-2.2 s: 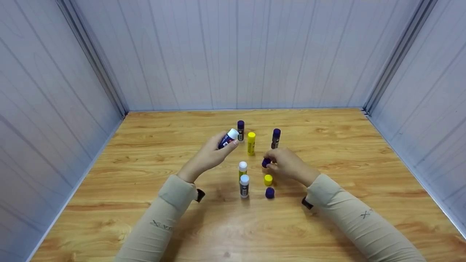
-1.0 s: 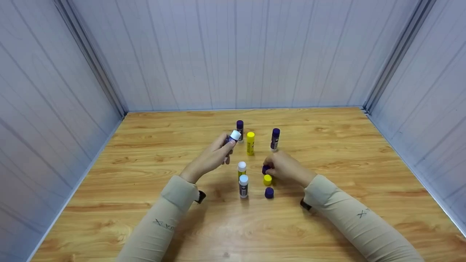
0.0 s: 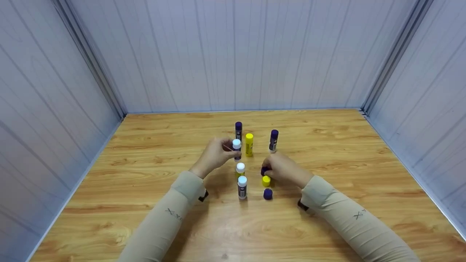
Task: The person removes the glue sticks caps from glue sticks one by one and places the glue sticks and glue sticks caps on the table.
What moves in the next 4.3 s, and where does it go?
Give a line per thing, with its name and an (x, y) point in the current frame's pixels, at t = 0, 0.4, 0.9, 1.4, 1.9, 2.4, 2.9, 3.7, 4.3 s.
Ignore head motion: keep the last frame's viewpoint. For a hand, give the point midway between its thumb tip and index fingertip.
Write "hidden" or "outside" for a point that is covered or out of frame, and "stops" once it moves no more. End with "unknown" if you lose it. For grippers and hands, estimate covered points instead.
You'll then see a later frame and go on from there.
dark blue glue stick: (237, 151) (239, 158) (240, 162) stops
dark blue glue stick cap: (275, 133) (275, 133) (275, 133) (275, 133) (275, 133) (275, 133) (274, 134) (276, 137) (281, 141)
left hand: (238, 150) (240, 158) (239, 163) (238, 165) (238, 165) (238, 165) (238, 164) (238, 165) (230, 159)
right hand: (262, 171) (262, 172) (262, 172) (262, 171) (262, 167) (266, 148) (270, 135) (272, 137) (276, 141)

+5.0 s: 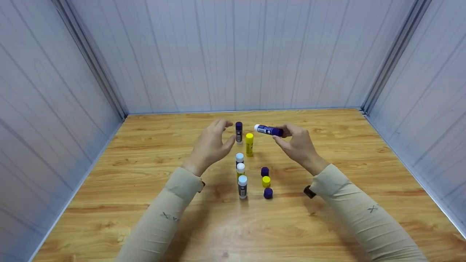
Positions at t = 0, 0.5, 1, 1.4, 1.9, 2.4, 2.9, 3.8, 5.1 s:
dark blue glue stick: (265, 130) (252, 136) (251, 144) (250, 145) (239, 144) (230, 142) (230, 143) (231, 138) (231, 143)
dark blue glue stick cap: (278, 132) (266, 136) (259, 144) (257, 145) (264, 143) (267, 140) (263, 143) (264, 152) (263, 162)
left hand: (233, 130) (247, 134) (245, 136) (244, 141) (232, 143) (224, 142) (224, 144) (236, 141) (233, 141)
right hand: (272, 132) (261, 137) (255, 144) (253, 146) (259, 143) (263, 142) (259, 144) (261, 151) (260, 161)

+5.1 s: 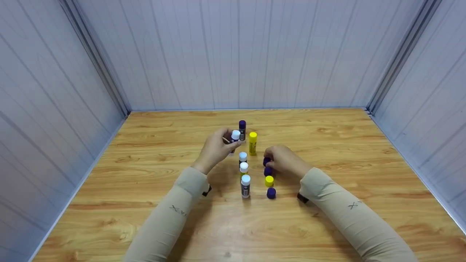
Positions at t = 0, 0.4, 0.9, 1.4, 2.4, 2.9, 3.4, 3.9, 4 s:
dark blue glue stick: (234, 142) (237, 146) (241, 151) stops
left hand: (236, 139) (238, 144) (240, 151) stops
right hand: (263, 161) (264, 161) (263, 162) (263, 162) (256, 142) (250, 135) (248, 140) (255, 137) (257, 136)

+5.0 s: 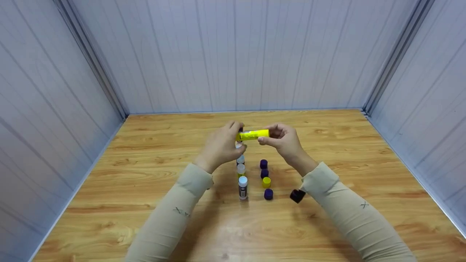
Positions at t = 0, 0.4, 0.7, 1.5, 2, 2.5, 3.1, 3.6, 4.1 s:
yellow glue stick: (249, 135) (250, 139) (248, 140) (248, 144) (248, 146) (248, 148) (246, 149) (236, 146) (227, 142)
yellow glue stick cap: (264, 133) (260, 137) (259, 138) (258, 144) (259, 146) (259, 147) (257, 149) (266, 147) (271, 144)
left hand: (242, 135) (242, 135) (240, 137) (237, 139) (239, 144) (240, 148) (239, 151) (226, 150) (217, 146)
right hand: (257, 134) (252, 138) (251, 139) (251, 144) (252, 147) (252, 149) (252, 150) (260, 148) (264, 145)

